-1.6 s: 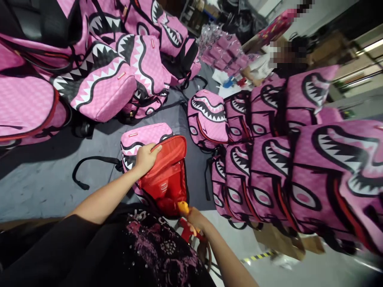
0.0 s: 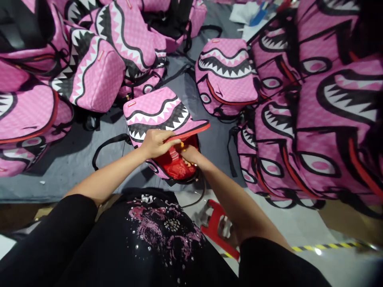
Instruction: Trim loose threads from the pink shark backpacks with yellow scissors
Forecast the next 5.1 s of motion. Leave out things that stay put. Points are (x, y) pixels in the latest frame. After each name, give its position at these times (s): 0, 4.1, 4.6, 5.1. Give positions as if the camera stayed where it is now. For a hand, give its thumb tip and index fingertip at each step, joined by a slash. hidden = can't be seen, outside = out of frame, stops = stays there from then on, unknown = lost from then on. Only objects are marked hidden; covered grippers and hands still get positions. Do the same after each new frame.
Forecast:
yellow-handled tool with metal tip: hidden hidden (206, 126) (217, 135)
left hand: (179, 139)/(173, 139) (168, 172)/(163, 172) (201, 174)/(191, 164) (181, 160)/(184, 146)

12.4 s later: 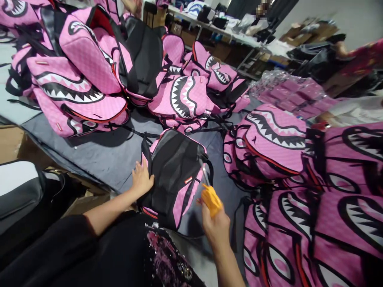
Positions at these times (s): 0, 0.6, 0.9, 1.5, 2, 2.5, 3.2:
yellow-handled tool with metal tip: hidden (189, 162) (179, 175) (224, 175) (237, 193) (214, 213) (179, 217)
left hand: (152, 175)/(143, 159) (140, 162)/(151, 169) (143, 163)/(149, 165) (189, 200)/(184, 180) (166, 185)/(169, 186) (178, 190)/(175, 178) (147, 171)/(152, 175)

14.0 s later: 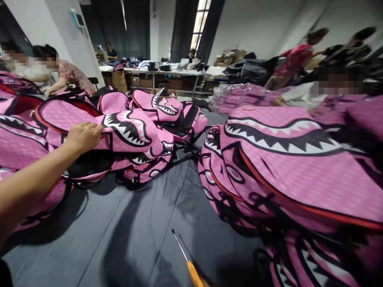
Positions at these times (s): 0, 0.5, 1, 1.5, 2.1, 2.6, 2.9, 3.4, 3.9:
yellow-handled tool with metal tip: hidden hidden hidden (132, 281) (167, 266) outside outside outside outside
pink shark backpack: (99, 128) (155, 265) (132, 266) (129, 268) (131, 261) (130, 249) (135, 247) (143, 255) (147, 248)
left hand: (101, 133)/(99, 135) (108, 193)/(102, 200) (108, 285)/(103, 249) (83, 260)/(97, 272) outside/(113, 261) outside outside outside/(161, 274) (116, 277)/(117, 280)

